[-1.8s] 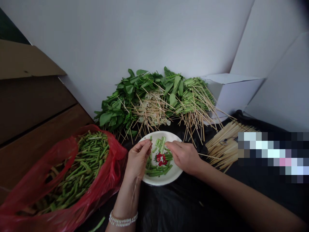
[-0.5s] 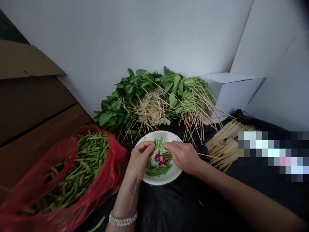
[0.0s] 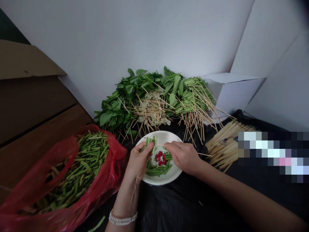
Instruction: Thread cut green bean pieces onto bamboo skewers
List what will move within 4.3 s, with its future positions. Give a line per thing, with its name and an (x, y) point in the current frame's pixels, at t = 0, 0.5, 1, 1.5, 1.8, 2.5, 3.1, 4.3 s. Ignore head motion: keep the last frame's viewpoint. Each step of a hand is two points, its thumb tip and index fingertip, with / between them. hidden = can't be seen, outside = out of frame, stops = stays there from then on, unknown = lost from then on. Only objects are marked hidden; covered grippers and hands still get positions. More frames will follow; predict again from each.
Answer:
bamboo skewer: (177, 150) (177, 150) (178, 147) (178, 146) (178, 146) (178, 145) (179, 145) (183, 141)
cut green bean piece: (147, 143) (148, 143) (147, 143) (148, 140) (148, 140) (148, 140) (149, 139) (151, 133)
left hand: (155, 143)/(153, 143) (156, 145)/(155, 144) (160, 151)/(159, 148) (156, 174)/(161, 165) (154, 167)/(157, 164) (153, 162)/(158, 159) (160, 166)/(160, 165) (156, 152)/(159, 150)
right hand: (171, 149)/(164, 147) (171, 150)/(164, 149) (172, 147)/(167, 145) (172, 145)/(167, 143) (172, 145)/(167, 144) (172, 145)/(167, 144) (172, 145)/(167, 143) (175, 141)/(169, 139)

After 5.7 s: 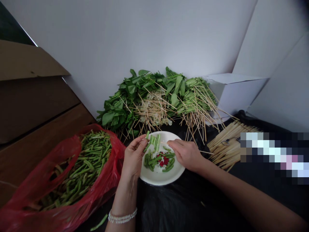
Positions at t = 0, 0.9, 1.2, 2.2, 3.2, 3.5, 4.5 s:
bamboo skewer: (180, 147) (185, 142) (183, 144) (179, 146) (178, 147) (179, 147) (167, 132)
cut green bean piece: (150, 141) (155, 132) (154, 135) (152, 140) (152, 142) (153, 142) (141, 130)
cut green bean piece: (147, 137) (153, 134) (152, 135) (149, 139) (149, 141) (150, 142) (139, 129)
cut green bean piece: hidden hidden (155, 151) (145, 137) (147, 138) (148, 138) (137, 129)
left hand: (149, 141)/(146, 137) (153, 145)/(155, 146) (154, 161)/(156, 158) (147, 141)/(145, 137) (149, 141)/(146, 140) (150, 142)/(148, 141) (137, 136)/(136, 132)
right hand: (175, 147)/(167, 145) (176, 142)/(171, 140) (176, 143)/(170, 142) (174, 146)/(167, 144) (175, 147)/(167, 146) (176, 148)/(167, 146) (198, 138)/(189, 137)

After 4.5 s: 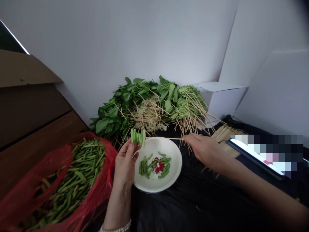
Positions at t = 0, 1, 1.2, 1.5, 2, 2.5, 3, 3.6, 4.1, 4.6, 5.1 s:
bamboo skewer: (162, 139) (202, 94) (202, 95) hidden hidden hidden hidden hidden hidden hidden hidden
bamboo skewer: hidden hidden hidden hidden hidden (213, 157) (190, 139) (191, 140) (187, 146) (187, 149) (188, 149)
left hand: (133, 143)/(132, 139) (145, 146)/(144, 141) (146, 146)/(145, 142) (147, 146)/(146, 142) (148, 147)/(147, 143) (149, 148)/(149, 144) (157, 156)/(159, 154) (164, 161)/(165, 158) (163, 157)/(164, 156) (155, 147)/(155, 145) (156, 148)/(154, 144)
right hand: (191, 143)/(183, 143) (209, 103)/(208, 104) (210, 105)/(210, 105) (210, 139)/(210, 141) (208, 150)/(208, 153) (200, 160)/(194, 160) (170, 148)/(168, 148) (173, 149)/(168, 143) (174, 153)/(166, 146) (174, 150)/(167, 144) (174, 150)/(167, 144)

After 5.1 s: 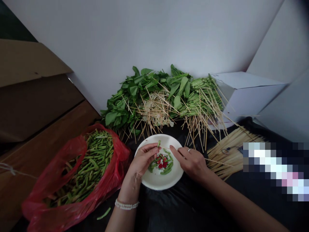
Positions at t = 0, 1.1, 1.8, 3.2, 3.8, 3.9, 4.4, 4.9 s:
cut green bean piece: (159, 145) (168, 152) stops
cut green bean piece: hidden hidden (159, 153) (158, 145) stops
left hand: (160, 149)/(158, 144) (170, 155)/(169, 152) (159, 157)/(161, 157) (159, 149)/(159, 144) stops

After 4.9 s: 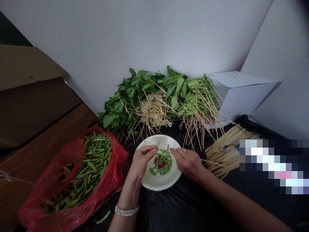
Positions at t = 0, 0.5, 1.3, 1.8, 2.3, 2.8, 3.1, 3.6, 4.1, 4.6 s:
cut green bean piece: (168, 150) (167, 151) (162, 147) (162, 146) (162, 146) stops
cut green bean piece: hidden hidden hidden hidden (151, 143) (150, 143) (150, 143) (152, 143) (152, 145) (157, 147)
left hand: (157, 150)/(156, 146) (162, 153)/(161, 151) (162, 167)/(162, 167) (162, 169)/(165, 168) (151, 147)/(150, 144) (151, 146)/(150, 143) (151, 146)/(151, 143) (151, 146)/(150, 143) (152, 147)/(151, 146) (158, 150)/(157, 150)

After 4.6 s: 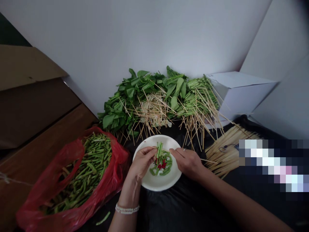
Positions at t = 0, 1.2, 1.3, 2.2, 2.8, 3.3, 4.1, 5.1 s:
cut green bean piece: (159, 149) (161, 145) stops
cut green bean piece: hidden hidden hidden (152, 146) (151, 146) (152, 147) (159, 143) (158, 144)
left hand: (158, 151)/(157, 150) (159, 164)/(159, 162) (158, 163)/(159, 162) (151, 146)/(150, 144) (151, 146)/(150, 145) (153, 147)/(152, 146) (159, 157)/(162, 154) (155, 150)/(156, 148)

